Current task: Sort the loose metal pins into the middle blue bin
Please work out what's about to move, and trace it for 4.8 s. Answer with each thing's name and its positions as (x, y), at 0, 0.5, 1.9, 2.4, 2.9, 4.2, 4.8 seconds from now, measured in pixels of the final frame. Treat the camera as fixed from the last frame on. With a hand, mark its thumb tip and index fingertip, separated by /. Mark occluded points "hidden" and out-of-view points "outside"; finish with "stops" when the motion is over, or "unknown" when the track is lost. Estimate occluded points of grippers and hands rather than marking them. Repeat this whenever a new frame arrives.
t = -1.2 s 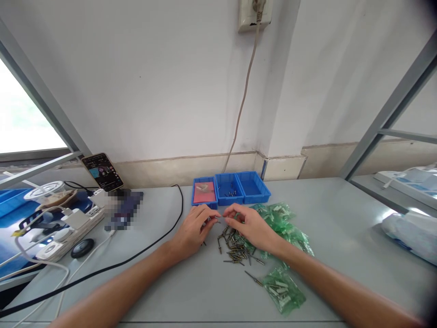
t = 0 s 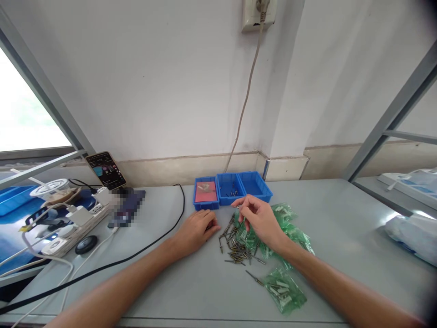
left hand: (219, 226)/(214, 227) (219, 225)/(219, 227) (220, 224)/(222, 226) (219, 224)/(218, 223) (219, 224)/(218, 223) (220, 229)/(218, 225) (224, 235)/(223, 226)
right hand: (241, 209)/(246, 215) (241, 198)/(244, 206) (239, 201)/(234, 201) (239, 199)/(237, 199) (239, 199)/(236, 200) (238, 199)/(235, 202) (237, 202)/(232, 200)

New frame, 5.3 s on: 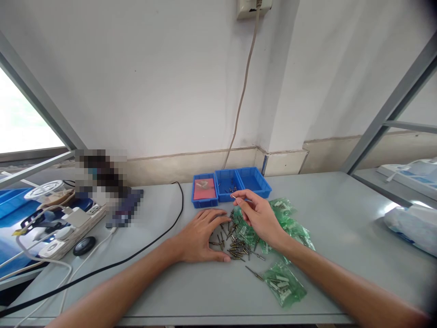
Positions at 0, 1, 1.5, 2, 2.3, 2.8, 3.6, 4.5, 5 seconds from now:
bunch of loose metal pins: (221, 235) (218, 236) (217, 232) (218, 234) (219, 233) (218, 234) (216, 234) (212, 237) (210, 233)
left hand: (231, 266)/(233, 222) (229, 242)/(227, 235) (225, 235)/(222, 233) (226, 237)/(227, 230) (228, 241)/(235, 221) (230, 247)/(236, 214) (228, 246)/(232, 211) (217, 224)/(224, 219) (215, 227)/(208, 233)

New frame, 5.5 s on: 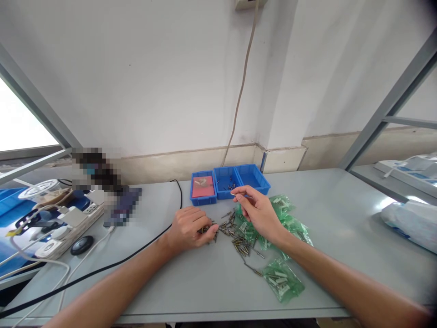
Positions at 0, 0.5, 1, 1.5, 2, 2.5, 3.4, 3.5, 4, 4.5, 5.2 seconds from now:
bunch of loose metal pins: (210, 231) (210, 232) (210, 232) (210, 232) (209, 229) (209, 228) (209, 221) stops
left hand: (215, 224)/(209, 229) (214, 218)/(209, 223) (214, 220)/(211, 222) (216, 222)/(209, 222) (222, 230)/(216, 221) (217, 225)/(214, 220) stops
right hand: (237, 195)/(232, 194) (237, 195)/(233, 194) (238, 191)/(232, 194) (235, 194)/(232, 191) (239, 190)/(236, 196) (238, 190)/(240, 194) (233, 196)/(234, 197) (232, 199)/(234, 199) (235, 192)/(233, 198) (230, 201)/(233, 203) (235, 191)/(239, 199)

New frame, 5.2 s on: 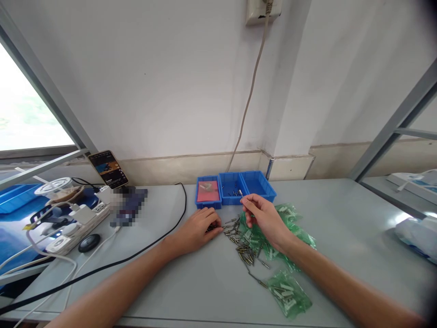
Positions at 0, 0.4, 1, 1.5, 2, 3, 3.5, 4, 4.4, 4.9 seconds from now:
thin metal pin: (241, 195) (241, 194) (242, 195) (241, 195) (229, 221) hidden hidden hidden hidden hidden
thin metal pin: hidden hidden hidden hidden hidden (230, 223) (230, 222) (231, 213) (235, 208) (238, 207)
right hand: (241, 197)/(244, 206) (241, 197)/(244, 205) (242, 197)/(242, 203) (242, 197)/(243, 202) (232, 217)/(233, 214) (234, 221)/(235, 225) (234, 220)/(235, 225) (236, 213)/(233, 217) (238, 208)/(236, 210) (239, 206)/(241, 210)

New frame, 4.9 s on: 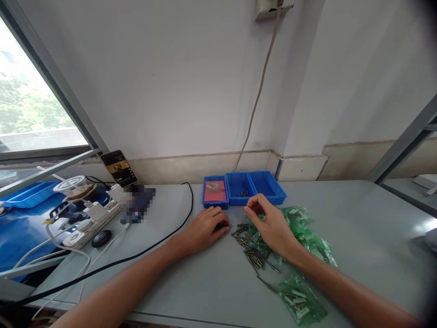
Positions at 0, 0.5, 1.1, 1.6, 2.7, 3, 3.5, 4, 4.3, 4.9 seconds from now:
thin metal pin: (246, 208) (244, 208) (247, 205) (248, 205) (251, 198) (248, 197) (242, 204) (245, 198) (246, 199) (242, 204)
right hand: (247, 207)/(249, 211) (246, 208)/(247, 210) (248, 203)/(249, 209) (251, 198)/(256, 217) (252, 196)/(249, 202) (251, 199)/(248, 202) (245, 206)/(246, 207) (248, 201)/(245, 205) (249, 201)/(244, 206) (244, 205)/(247, 208)

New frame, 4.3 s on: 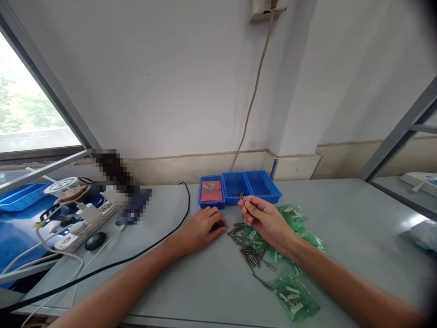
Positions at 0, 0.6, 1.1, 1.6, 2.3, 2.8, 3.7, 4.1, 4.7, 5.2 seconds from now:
thin metal pin: (242, 199) (238, 203) (247, 196) (248, 198) (231, 223) (228, 227) (229, 231) (222, 232) (226, 232) (226, 232)
thin metal pin: hidden hidden hidden hidden hidden hidden (237, 218) (237, 218) (234, 217) (242, 207)
right hand: (245, 200)/(240, 206) (240, 205)/(243, 208) (247, 196)/(252, 208) (247, 196)/(249, 204) (234, 222)/(236, 221) (236, 225)/(238, 230) (239, 214)/(236, 219) (240, 212)/(237, 218) (240, 212)/(238, 217) (244, 201)/(245, 207)

